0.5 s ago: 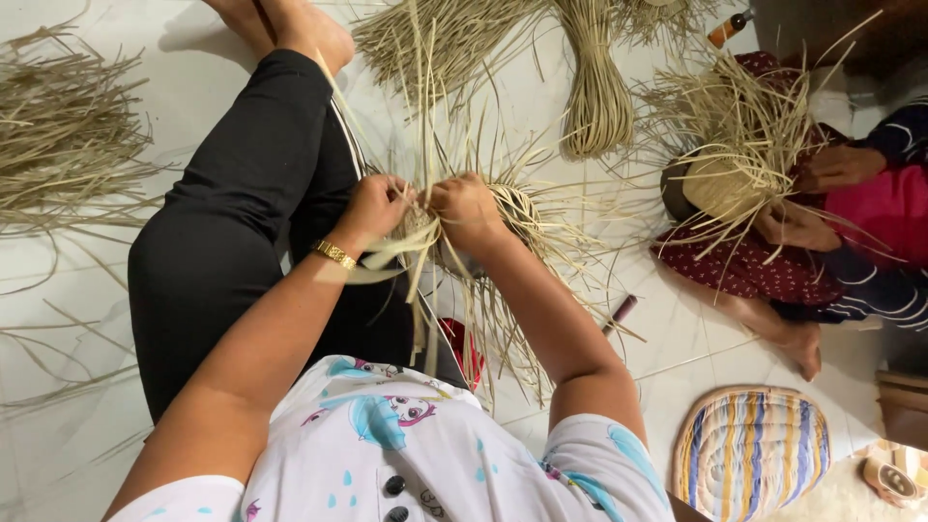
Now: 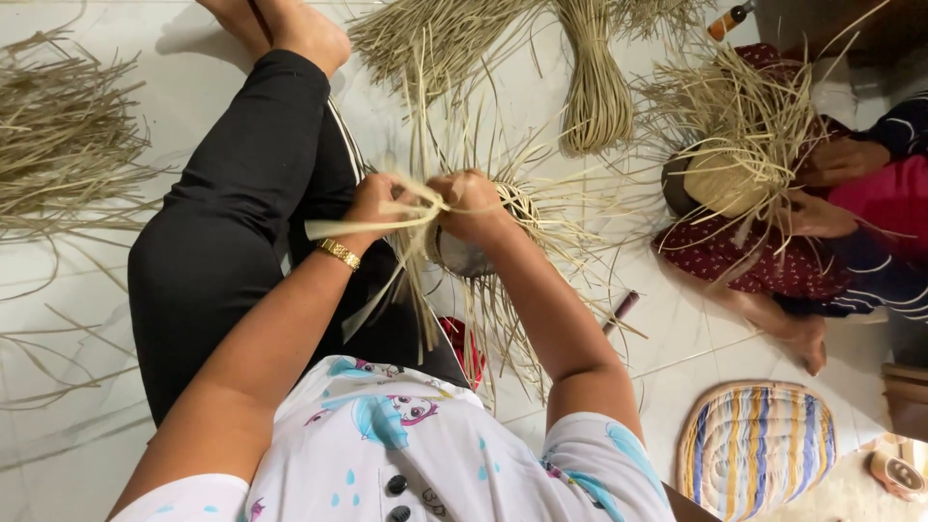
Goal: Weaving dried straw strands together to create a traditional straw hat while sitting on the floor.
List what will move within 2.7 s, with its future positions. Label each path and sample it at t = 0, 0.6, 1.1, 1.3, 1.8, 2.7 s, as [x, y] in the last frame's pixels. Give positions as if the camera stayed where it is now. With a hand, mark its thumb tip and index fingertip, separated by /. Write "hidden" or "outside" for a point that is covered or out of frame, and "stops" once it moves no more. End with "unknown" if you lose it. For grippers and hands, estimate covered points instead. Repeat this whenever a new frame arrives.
right hand: [431, 193]/[435, 197] [428, 203]/[432, 202] [444, 196]/[448, 192] [436, 185]/[435, 181] [435, 200]/[441, 196] [448, 181]/[441, 175]

